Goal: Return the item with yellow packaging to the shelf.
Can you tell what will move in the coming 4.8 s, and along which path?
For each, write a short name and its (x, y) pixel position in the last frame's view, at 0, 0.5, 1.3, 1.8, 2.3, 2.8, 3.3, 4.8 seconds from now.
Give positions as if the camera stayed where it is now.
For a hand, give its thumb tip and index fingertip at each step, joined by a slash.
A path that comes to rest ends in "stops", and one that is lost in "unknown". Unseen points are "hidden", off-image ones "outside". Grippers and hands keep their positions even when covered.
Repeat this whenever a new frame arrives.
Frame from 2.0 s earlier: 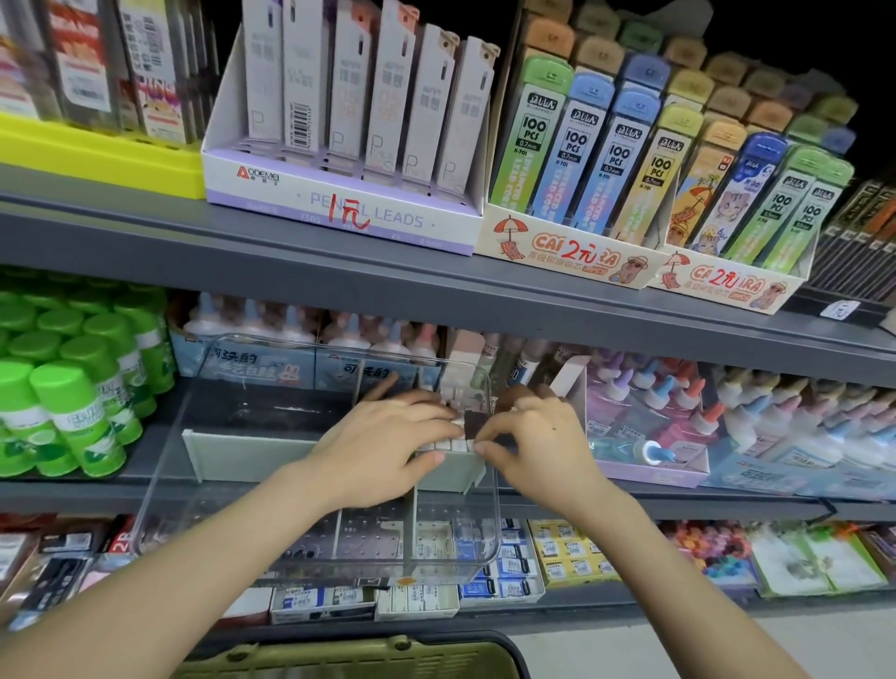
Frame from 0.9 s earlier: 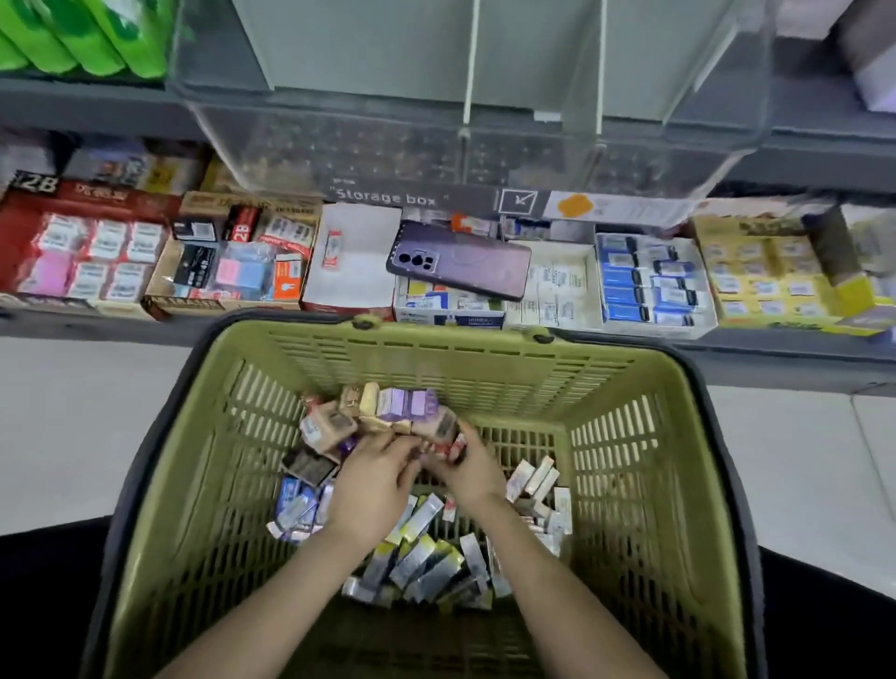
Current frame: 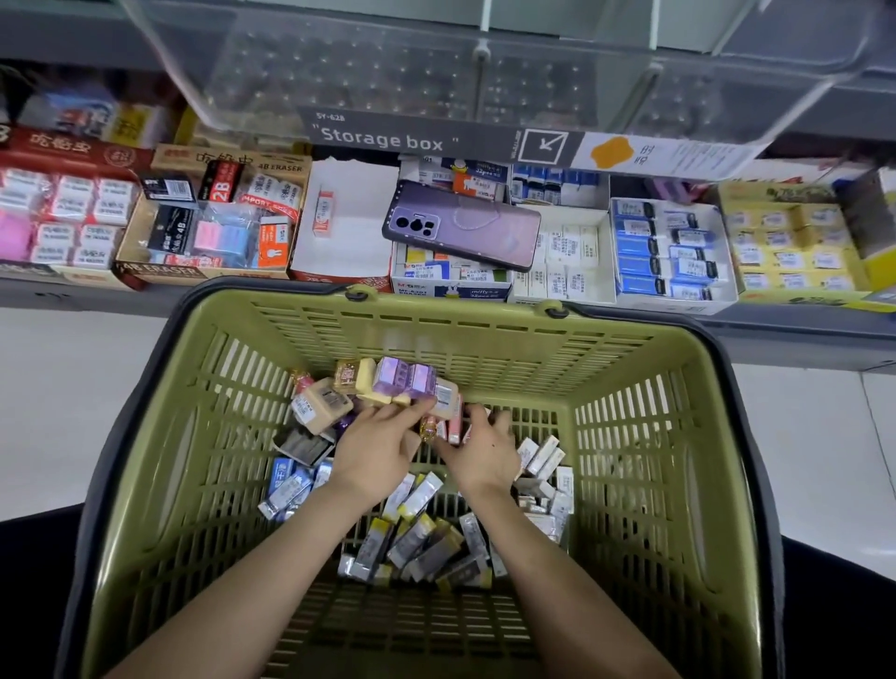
red and white eraser: hidden (508, 409) (528, 326) (539, 432) outside outside outside hidden
red and white eraser: hidden (492, 414) (494, 329) (426, 249) outside outside outside outside
red and white eraser: hidden hidden (420, 395) (361, 284) outside outside outside outside
left hand: (405, 429)/(431, 383) (412, 433)/(438, 390) (425, 383)/(442, 367) (638, 249)/(558, 191) unknown
right hand: (432, 435)/(464, 413) (503, 437)/(512, 428) (509, 396)/(516, 398) (445, 468)/(521, 389) unknown

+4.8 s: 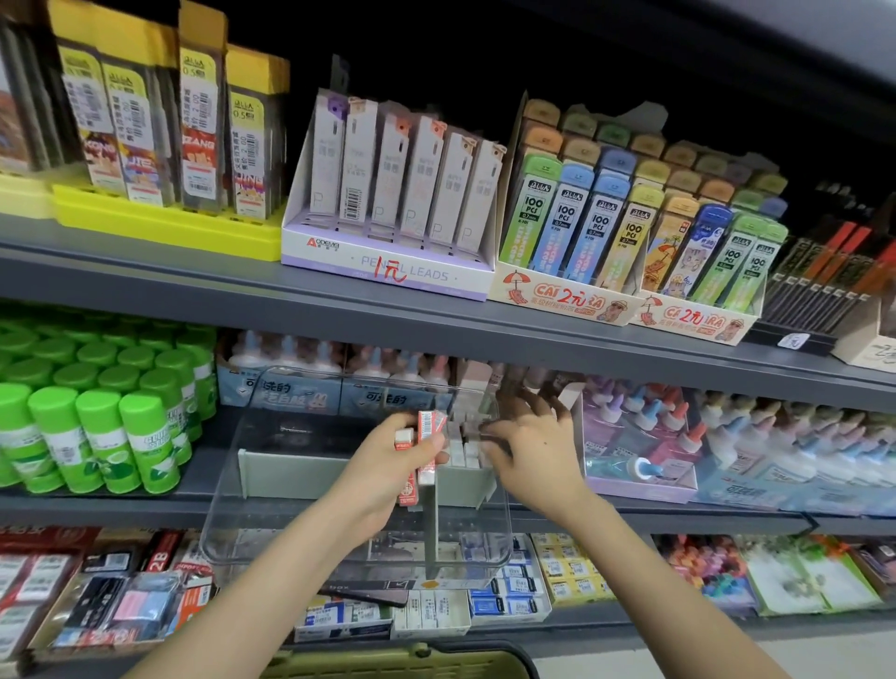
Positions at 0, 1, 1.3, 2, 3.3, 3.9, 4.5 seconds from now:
red and white eraser: (435, 438) (486, 440) (533, 420) hidden hidden hidden hidden
red and white eraser: hidden (458, 434) (442, 422) (468, 410) (453, 418) (492, 439) (519, 425)
red and white eraser: (406, 462) (439, 452) (425, 438) hidden hidden (451, 439) (440, 417)
left hand: (441, 435)/(443, 424) (493, 448)/(485, 431) (462, 424)/(456, 416) (479, 419)/(479, 411) (465, 430)/(463, 404) (500, 450)/(494, 439) (478, 418)/(486, 410)
right hand: (485, 441)/(480, 438) (487, 447)/(477, 429) (537, 416)/(551, 403) (514, 418)/(486, 380) (487, 459)/(484, 461) (505, 433)/(494, 426) (540, 431)/(539, 419)

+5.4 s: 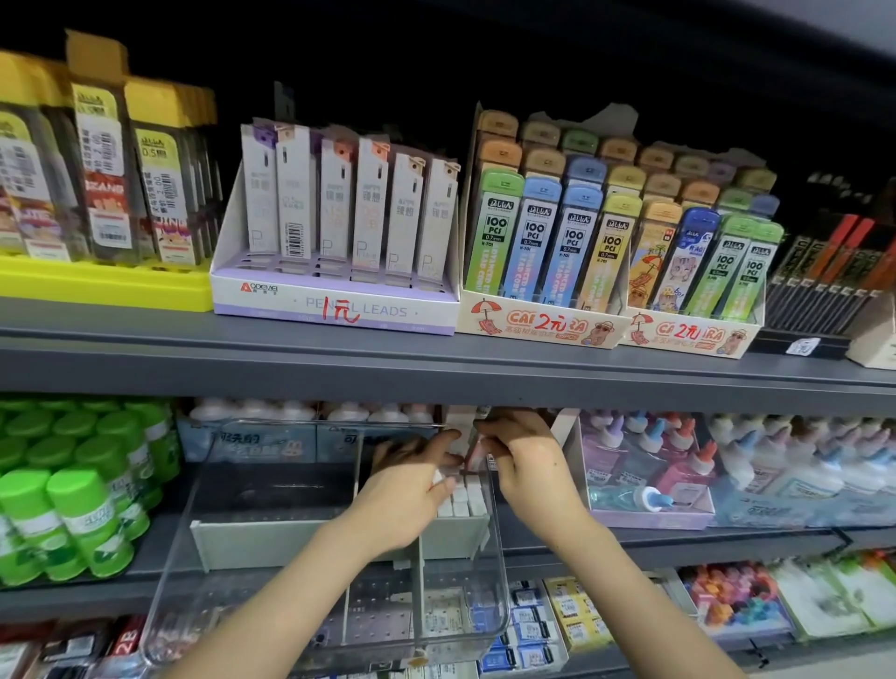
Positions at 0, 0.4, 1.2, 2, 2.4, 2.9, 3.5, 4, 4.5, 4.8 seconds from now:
red and white eraser: hidden hidden (436, 491) (534, 478) (498, 432) (480, 433) (471, 442) (466, 444) hidden hidden
left hand: (458, 466)/(456, 428) (457, 464)/(460, 422) (440, 432)/(463, 457) (460, 459)/(465, 442) (467, 484)/(471, 457) (455, 486)/(453, 478) (453, 484)/(453, 479) (450, 485)/(449, 483) (447, 484)/(445, 484) (444, 485)/(439, 487)
right hand: (504, 460)/(478, 439) (474, 477)/(463, 457) (459, 499)/(455, 481) (531, 471)/(534, 458) (503, 426)/(506, 415) (487, 434)/(484, 424) (479, 436)/(479, 439) (469, 423)/(476, 435) (477, 450)/(480, 460) (467, 472)/(475, 483)

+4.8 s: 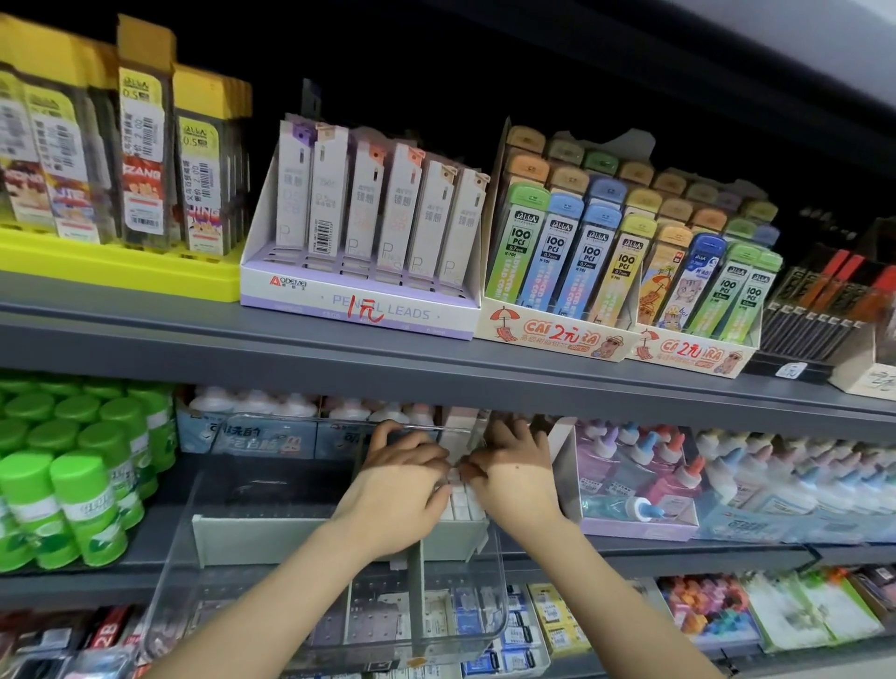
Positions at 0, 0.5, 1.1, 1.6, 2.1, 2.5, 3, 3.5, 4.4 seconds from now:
white eraser: hidden hidden hidden hidden outside outside outside outside (440, 555)
white eraser: hidden hidden hidden hidden hidden hidden outside outside (352, 604)
white eraser: hidden hidden hidden hidden hidden hidden outside outside (294, 564)
left hand: (445, 486)/(439, 489) (438, 481)/(439, 478) outside outside outside outside outside outside (343, 606)/(335, 523)
right hand: (467, 475)/(474, 486) (479, 496)/(478, 492) outside outside outside outside outside outside (437, 585)/(436, 540)

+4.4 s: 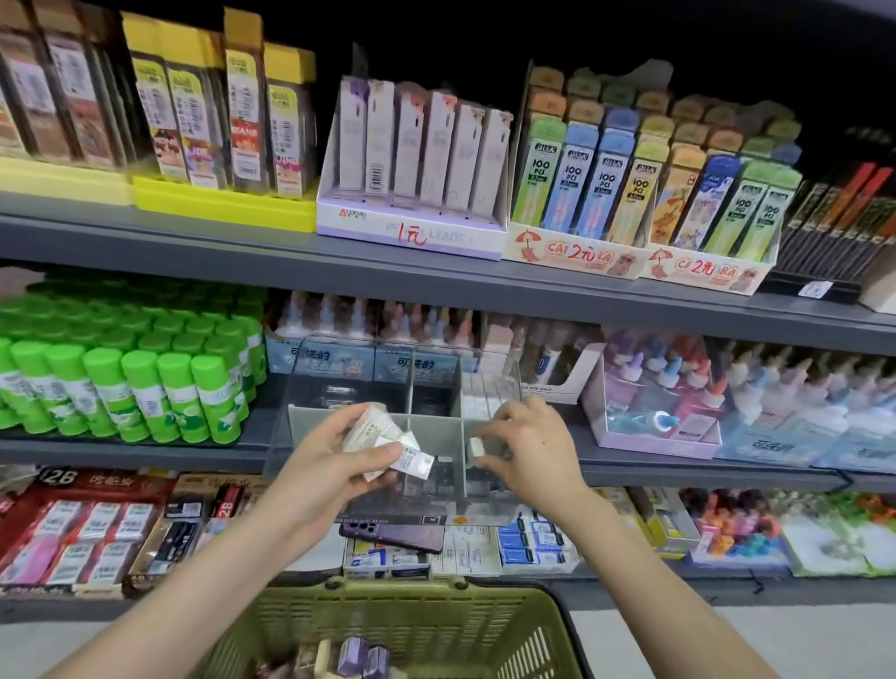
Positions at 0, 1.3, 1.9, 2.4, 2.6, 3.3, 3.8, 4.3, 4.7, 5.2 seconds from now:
white eraser: (477, 447) (534, 448) (467, 448) stops
white eraser: (409, 461) (454, 445) (439, 431) (465, 435) (483, 446) (499, 449) (486, 450) stops
white eraser: (382, 437) (433, 434) (419, 419) (442, 421) (454, 428) (437, 424) (448, 437) (487, 440) (499, 462) (498, 451)
white eraser: (365, 430) (419, 425) (405, 414) (427, 416) (437, 421) (423, 417) (424, 421) (463, 421) (442, 428) (457, 434)
left hand: (402, 455)/(394, 409) (453, 461)/(450, 413) (439, 445)/(433, 399) (466, 449)/(451, 400) (479, 452)/(462, 405) (448, 433)/(441, 408) (463, 439)/(448, 419) (496, 430)/(499, 427) (452, 423)/(466, 411) (465, 427)/(472, 415)
right hand: (475, 469)/(474, 436) (533, 454)/(543, 428) (477, 466)/(489, 444) (488, 429)/(480, 408) (479, 454)/(481, 426) (491, 462)/(498, 431) (489, 470)/(509, 453) (499, 446)/(498, 418) (508, 492)/(516, 458) (508, 483)/(518, 454)

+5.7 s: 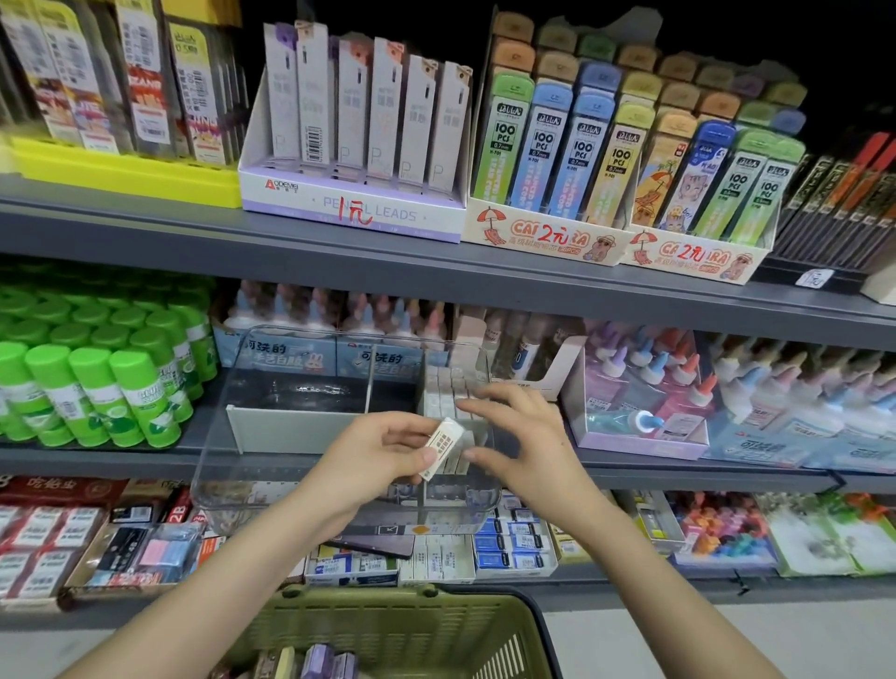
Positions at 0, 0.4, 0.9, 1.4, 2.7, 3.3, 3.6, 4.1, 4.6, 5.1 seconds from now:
white eraser: (441, 447) (488, 441) (477, 439) (479, 446) stops
bunch of white erasers: hidden hidden hidden outside outside outside outside outside (343, 675) (354, 562)
small bunch of white erasers: hidden hidden hidden hidden outside outside outside outside (440, 644) (475, 524)
left hand: (438, 456)/(452, 426) (471, 446)/(486, 423) (452, 458)/(455, 456) (448, 454)/(456, 429) outside outside/(372, 678) outside outside/(381, 678) (403, 651)/(407, 589) (396, 545)/(397, 505)
right hand: (459, 450)/(455, 405) (496, 443)/(494, 415) (482, 469)/(485, 443) (487, 456)/(497, 432) outside outside outside outside (427, 637)/(445, 549) (456, 520)/(482, 498)

